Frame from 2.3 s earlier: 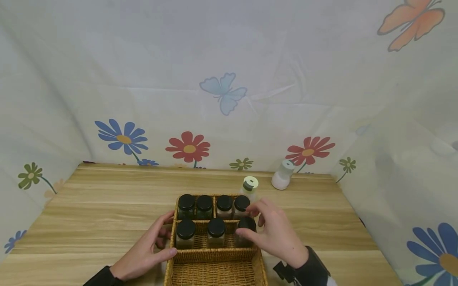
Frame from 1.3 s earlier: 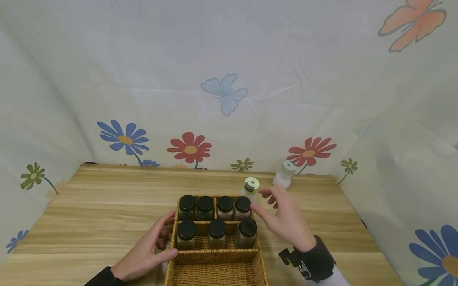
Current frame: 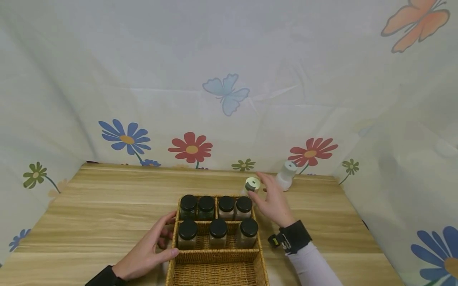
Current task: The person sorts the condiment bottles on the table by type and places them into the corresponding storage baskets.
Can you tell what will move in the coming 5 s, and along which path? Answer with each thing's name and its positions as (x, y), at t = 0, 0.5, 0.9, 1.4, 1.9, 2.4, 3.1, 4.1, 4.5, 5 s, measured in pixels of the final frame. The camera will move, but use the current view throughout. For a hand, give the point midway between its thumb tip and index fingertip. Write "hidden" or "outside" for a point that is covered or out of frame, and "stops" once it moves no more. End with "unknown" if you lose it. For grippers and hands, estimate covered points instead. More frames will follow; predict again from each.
shaker bottle with pale yellow-green lid: (250, 190) (250, 190) (250, 190) (251, 190) (252, 190) (257, 187) (265, 183) (261, 192) (248, 205) (229, 227)
right hand: (255, 181) (253, 182) (253, 182) (254, 182) (255, 182) (262, 178) (270, 171) (265, 178) (251, 191) (232, 212)

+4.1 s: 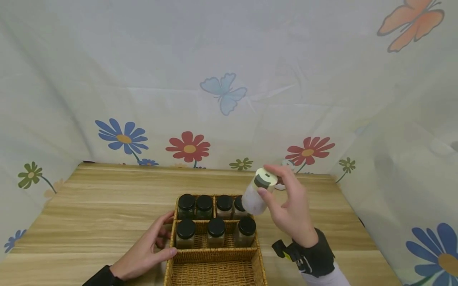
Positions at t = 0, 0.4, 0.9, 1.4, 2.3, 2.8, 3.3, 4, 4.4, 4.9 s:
shaker bottle with pale yellow-green lid: (259, 191) (246, 204) (227, 225) (206, 249) (187, 270) (184, 274) stops
right hand: (263, 177) (249, 190) (230, 211) (208, 234) (187, 259) (183, 265) (180, 272) stops

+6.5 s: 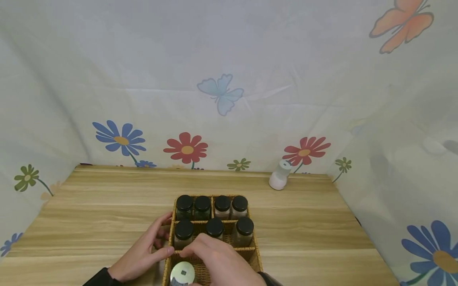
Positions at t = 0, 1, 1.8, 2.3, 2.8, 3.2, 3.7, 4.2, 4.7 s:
right hand: (187, 267) (212, 225) (240, 192) (243, 189) (256, 182) (267, 177) (277, 171) (282, 166) (282, 164)

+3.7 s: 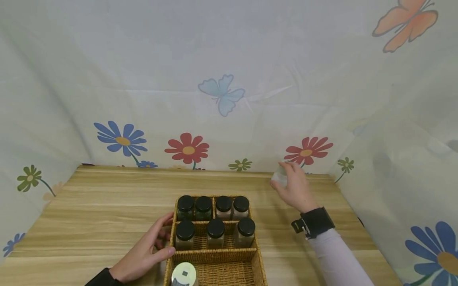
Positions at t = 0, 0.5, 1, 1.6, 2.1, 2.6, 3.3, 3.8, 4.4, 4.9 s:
white shaker bottle with gray-blue lid: (280, 175) (280, 175) (280, 175) (280, 174) (280, 174) (280, 175) (282, 176) (282, 184) (280, 201) (278, 216)
right hand: (278, 171) (284, 166) (284, 164) (285, 164) (284, 166) (285, 166) (286, 168) (286, 175) (283, 191) (280, 205)

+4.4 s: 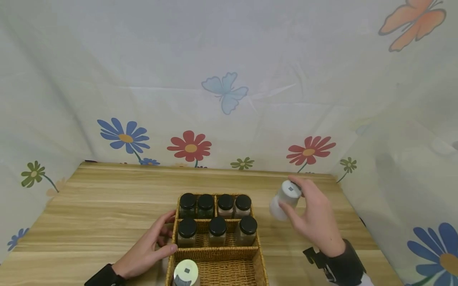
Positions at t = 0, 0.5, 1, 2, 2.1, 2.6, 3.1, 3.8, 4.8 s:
white shaker bottle with gray-blue lid: (285, 200) (283, 215) (272, 234) (249, 267) (248, 268) (246, 271) (246, 273) stops
right hand: (285, 190) (282, 204) (270, 224) (245, 260) (245, 262) (243, 264) (245, 266) (242, 272) (242, 272)

